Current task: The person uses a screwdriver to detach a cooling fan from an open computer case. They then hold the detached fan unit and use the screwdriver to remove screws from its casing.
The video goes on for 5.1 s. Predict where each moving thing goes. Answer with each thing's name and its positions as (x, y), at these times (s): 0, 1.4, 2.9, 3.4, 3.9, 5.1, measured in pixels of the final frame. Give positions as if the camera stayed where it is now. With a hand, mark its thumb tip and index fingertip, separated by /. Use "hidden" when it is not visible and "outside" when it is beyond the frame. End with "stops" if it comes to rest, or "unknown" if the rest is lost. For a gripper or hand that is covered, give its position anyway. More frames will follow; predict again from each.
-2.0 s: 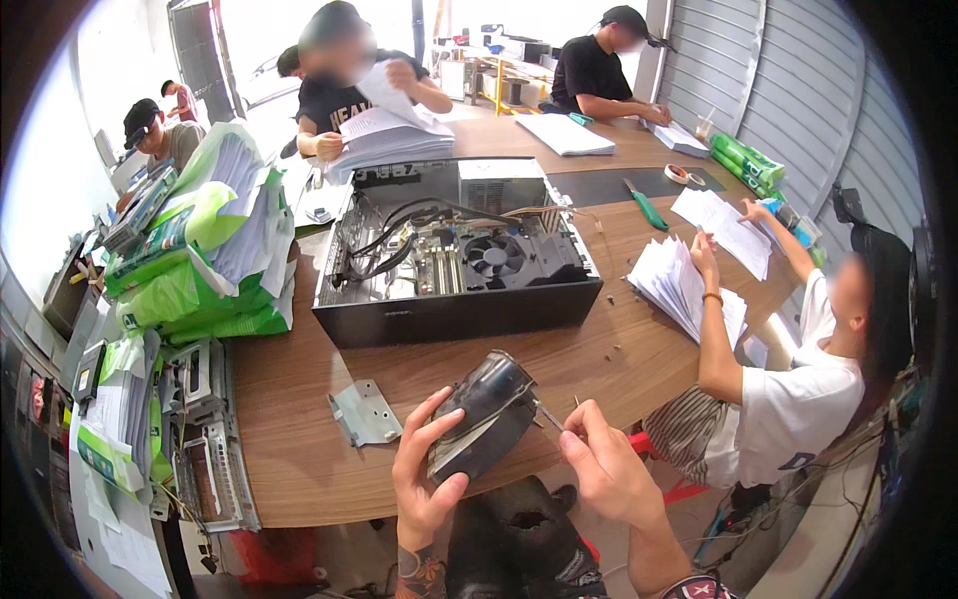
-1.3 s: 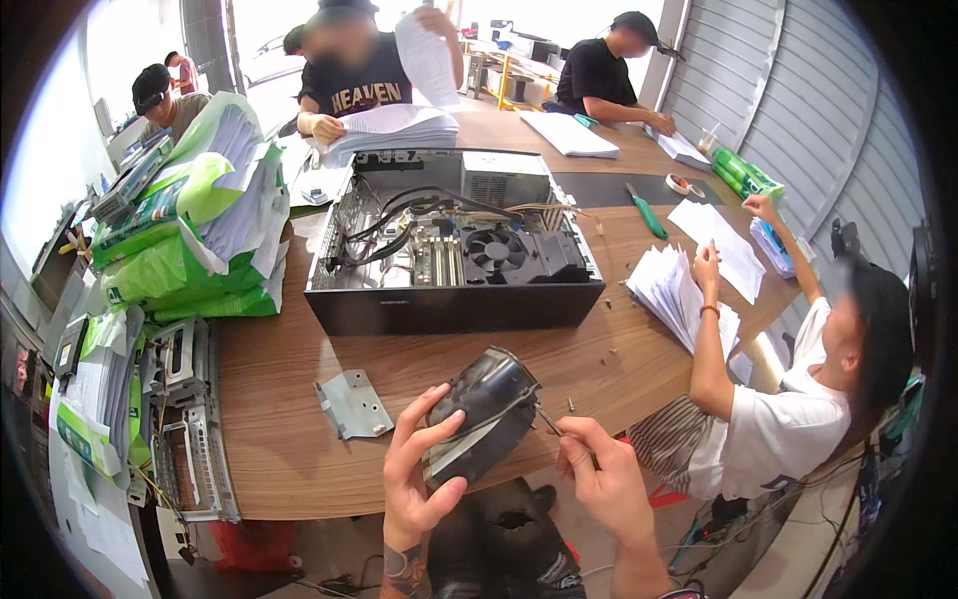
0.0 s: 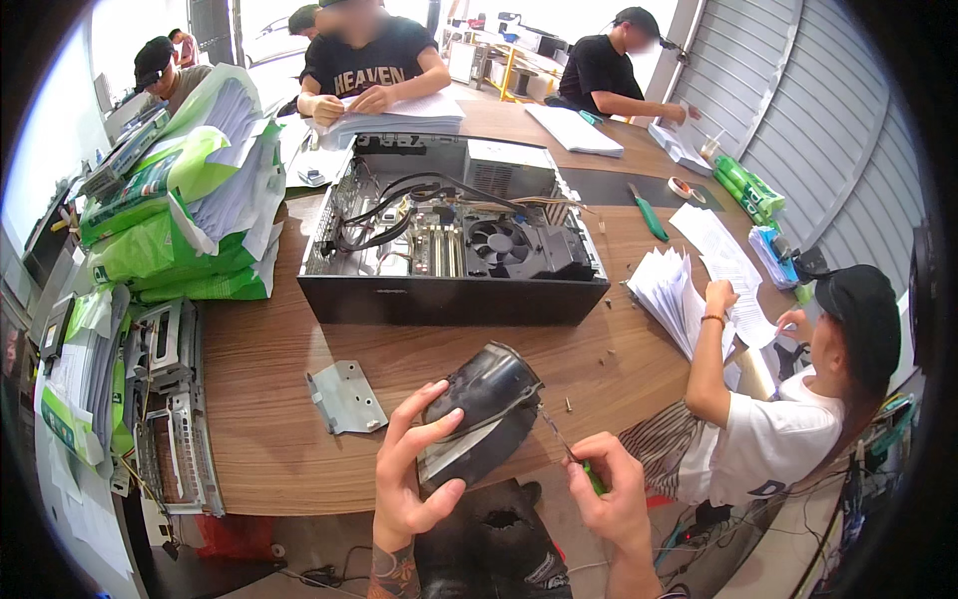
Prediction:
left hand: (461, 489)/(459, 417) (461, 490)/(457, 417) (458, 482)/(452, 411) (460, 484)/(454, 412) (460, 485)/(453, 412) (464, 484)/(443, 395)
right hand: (571, 468)/(577, 455) (581, 481)/(586, 451) (583, 491)/(585, 467) (580, 486)/(580, 473) (583, 470)/(599, 445) (574, 482)/(578, 466)

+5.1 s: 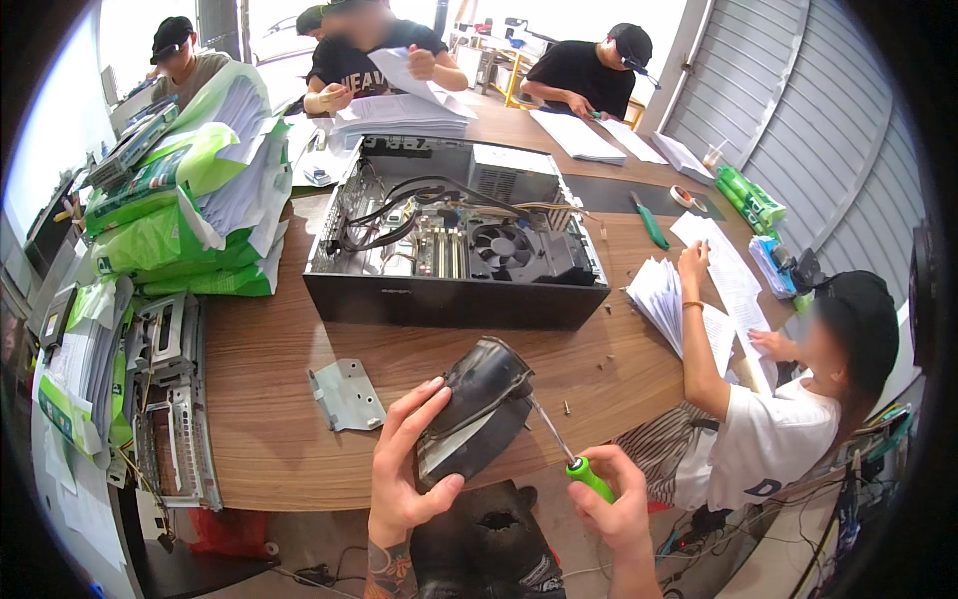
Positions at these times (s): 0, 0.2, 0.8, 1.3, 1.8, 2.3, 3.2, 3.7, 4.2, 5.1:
right hand: (571, 483)/(576, 467) (578, 466)/(598, 451) (575, 464)/(588, 445) (561, 479)/(569, 460) (583, 485)/(561, 485) (565, 479)/(574, 456) (571, 479)/(571, 460) (563, 474)/(578, 448) (560, 480)/(550, 468) (557, 496)/(555, 477)

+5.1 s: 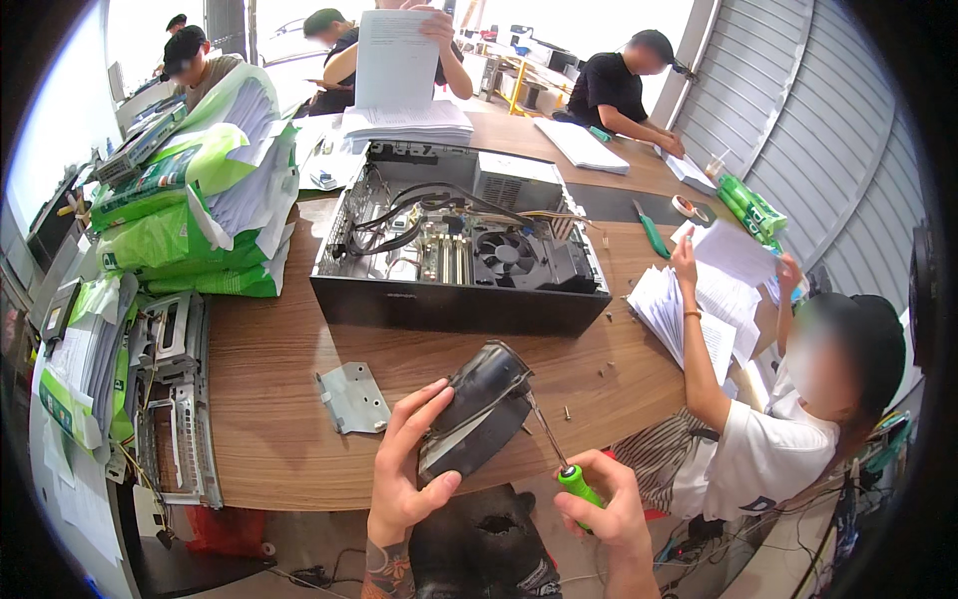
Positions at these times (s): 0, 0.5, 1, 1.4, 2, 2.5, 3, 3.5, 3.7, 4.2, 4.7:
black blower fan with green label: (474, 412) (477, 413) (474, 411) (477, 412) (463, 405) (374, 396) (382, 393) (395, 393) stops
green-handled screwdriver: (566, 470) (576, 464) (572, 459) (569, 472) (556, 464) (598, 455) (579, 469) (621, 460) (613, 467) (607, 482) (597, 479)
left hand: (462, 478)/(448, 394) (465, 482)/(449, 394) (463, 477)/(448, 392) (466, 483)/(449, 395) (477, 453)/(432, 379) (325, 432)/(355, 393) (337, 434)/(356, 396) (357, 437)/(358, 400) (366, 442)/(358, 402) (353, 444)/(354, 406) (355, 445)/(352, 405)
right hand: (556, 499)/(554, 481) (571, 479)/(575, 457) (559, 473)/(574, 455) (588, 469)/(558, 500) (559, 473)/(538, 474) (595, 464)/(576, 467) (571, 485)/(568, 474) (621, 474)/(630, 458) (615, 484)/(626, 466) (606, 496)/(615, 480) (596, 493)/(606, 478)

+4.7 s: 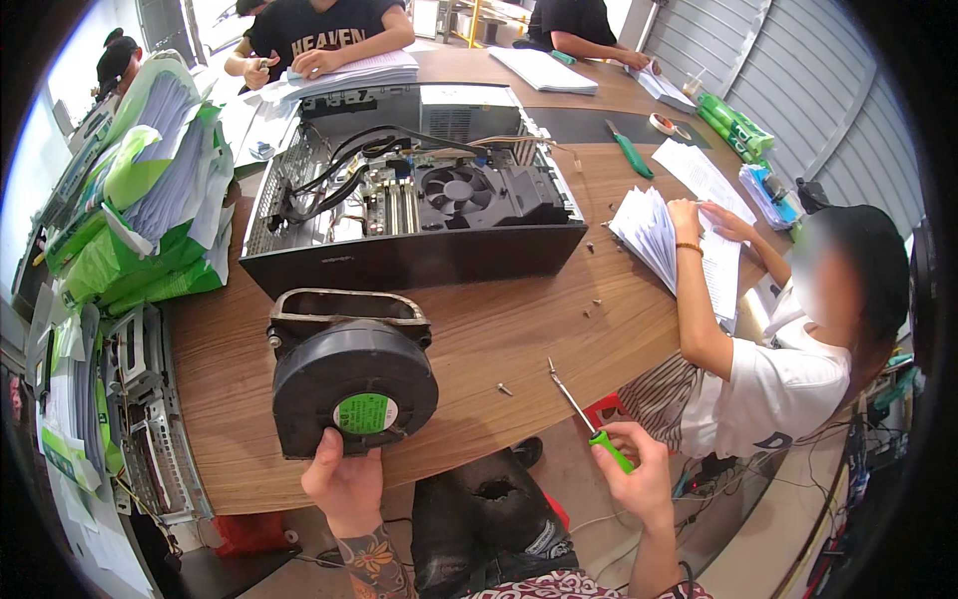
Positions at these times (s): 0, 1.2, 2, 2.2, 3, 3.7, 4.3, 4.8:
black blower fan with green label: (353, 374) (357, 377) (362, 378) (360, 378) (363, 378) (362, 376) (369, 375) (374, 379)
green-handled screwdriver: (596, 434) (595, 435) (598, 437) (601, 436) (622, 417) (580, 396) (621, 396) (613, 406)
small silver screw: (551, 365) (553, 368) (569, 381) (568, 381) (586, 395) stops
left hand: (318, 435)/(313, 389) (330, 441)/(315, 388) (329, 437)/(318, 390) (327, 438)/(314, 392) (331, 438)/(317, 389) stops
right hand: (596, 450)/(605, 433) (596, 450)/(604, 432) (591, 450)/(599, 427) (594, 448)/(601, 426) (601, 425)/(612, 406) (562, 391)/(574, 388) (606, 399)/(602, 384) (619, 418)/(621, 365)

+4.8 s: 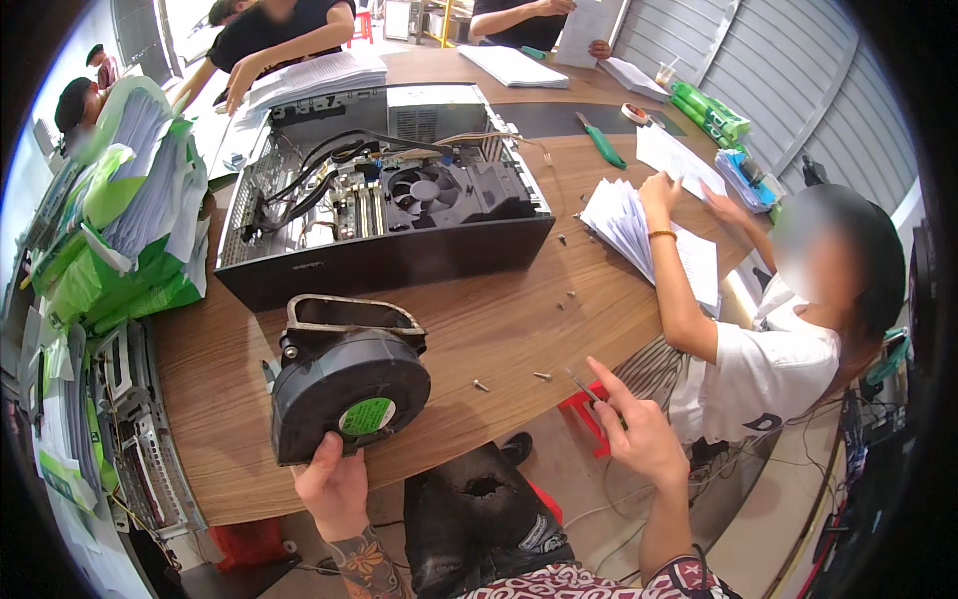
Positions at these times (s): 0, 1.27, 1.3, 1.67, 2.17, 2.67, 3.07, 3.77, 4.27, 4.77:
green-handled screwdriver: (593, 397) (570, 398) (570, 398) (574, 396) (573, 396) (565, 397) (563, 398) (562, 394) (547, 402) (528, 413)
small silver screw: (542, 376) (549, 367) (550, 366) (554, 363) (547, 372) (543, 369) (542, 370) (546, 362) (549, 356) (501, 376)
left hand: (319, 442)/(303, 392) (333, 444)/(305, 390) (333, 445)/(305, 390) (333, 444)/(307, 390) (332, 444)/(309, 392) (336, 444)/(310, 392) (337, 447)/(308, 394) (341, 449)/(312, 394) (343, 448)/(313, 394) (359, 445)/(322, 380)
right hand: (600, 409)/(598, 355) (584, 423)/(565, 366) (584, 423)/(566, 366) (588, 420)/(573, 361) (587, 421)/(566, 362) (584, 423)/(565, 362) (581, 425)/(563, 364) (578, 419)/(557, 361) (579, 417)/(561, 355) (554, 446)/(516, 378)

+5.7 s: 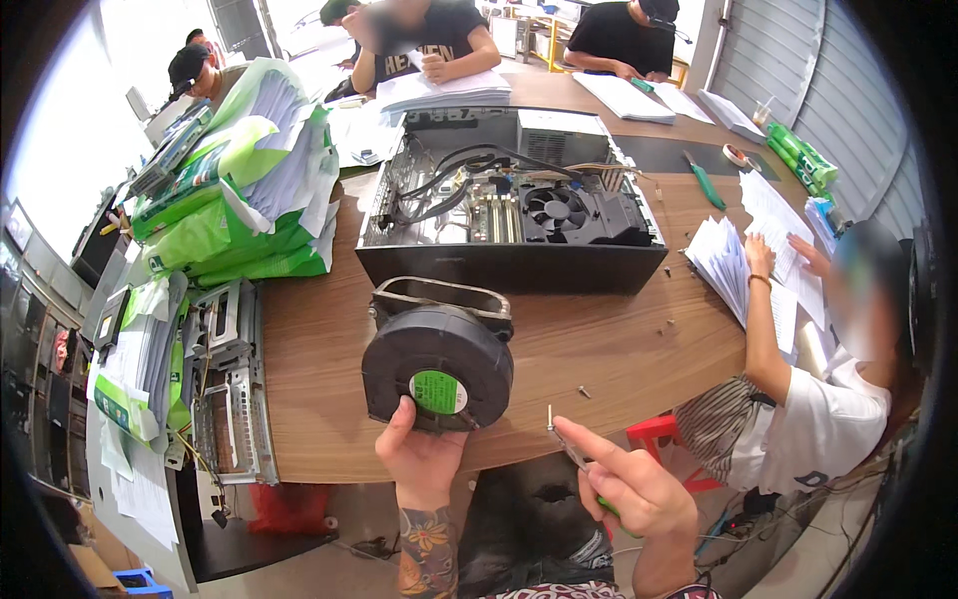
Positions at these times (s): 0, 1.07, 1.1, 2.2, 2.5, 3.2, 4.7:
black blower fan with green label: (437, 358) (475, 382) (475, 383) (484, 392) (494, 395) (493, 395) (464, 379)
green-handled screwdriver: (587, 470) (592, 451) (592, 451) (582, 414) (597, 441) (586, 440) (600, 425)
small silver screw: (549, 415) (559, 388) (559, 389) (555, 376) (563, 380) (557, 383) (533, 357)
left hand: (397, 400)/(412, 360) (432, 443)/(429, 373) (433, 443)/(429, 373) (468, 454)/(437, 360) (485, 455)/(454, 360) (484, 453)/(450, 357) (436, 442)/(414, 370)
right hand: (594, 484)/(563, 418) (600, 452)/(574, 388) (600, 452)/(575, 388) (592, 427)/(584, 410) (588, 440)/(585, 436) (577, 444)/(582, 442) (604, 453)/(617, 437)

